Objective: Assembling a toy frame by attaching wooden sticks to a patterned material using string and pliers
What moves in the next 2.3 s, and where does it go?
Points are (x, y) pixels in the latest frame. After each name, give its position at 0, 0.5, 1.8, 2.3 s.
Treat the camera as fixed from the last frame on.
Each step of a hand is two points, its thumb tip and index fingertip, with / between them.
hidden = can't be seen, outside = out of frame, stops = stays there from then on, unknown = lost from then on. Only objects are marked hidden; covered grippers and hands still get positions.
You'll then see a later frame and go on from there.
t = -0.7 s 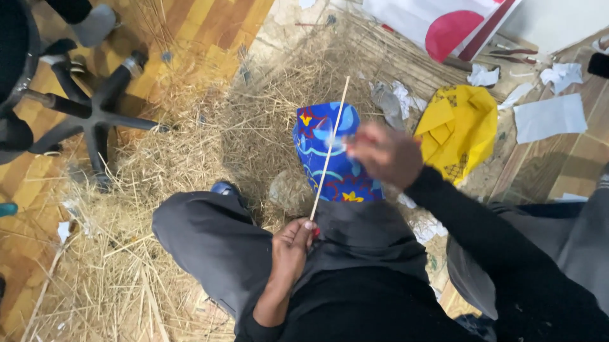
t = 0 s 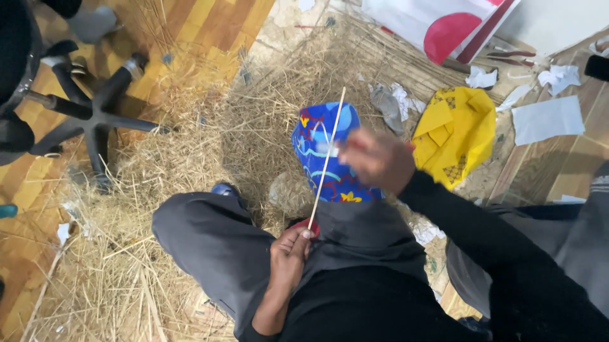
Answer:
thin wooden stick: (326, 160) (313, 147) (337, 149) (320, 184)
small knife with red handle: (348, 149) (373, 93) (370, 115) (355, 148)
left hand: (306, 234)/(314, 236) (296, 232)/(303, 228) (313, 230)/(315, 220) (319, 177)/(326, 179)
right hand: (347, 152)/(344, 156) (372, 102)/(364, 94) (357, 117)/(347, 117) (349, 151)/(354, 148)

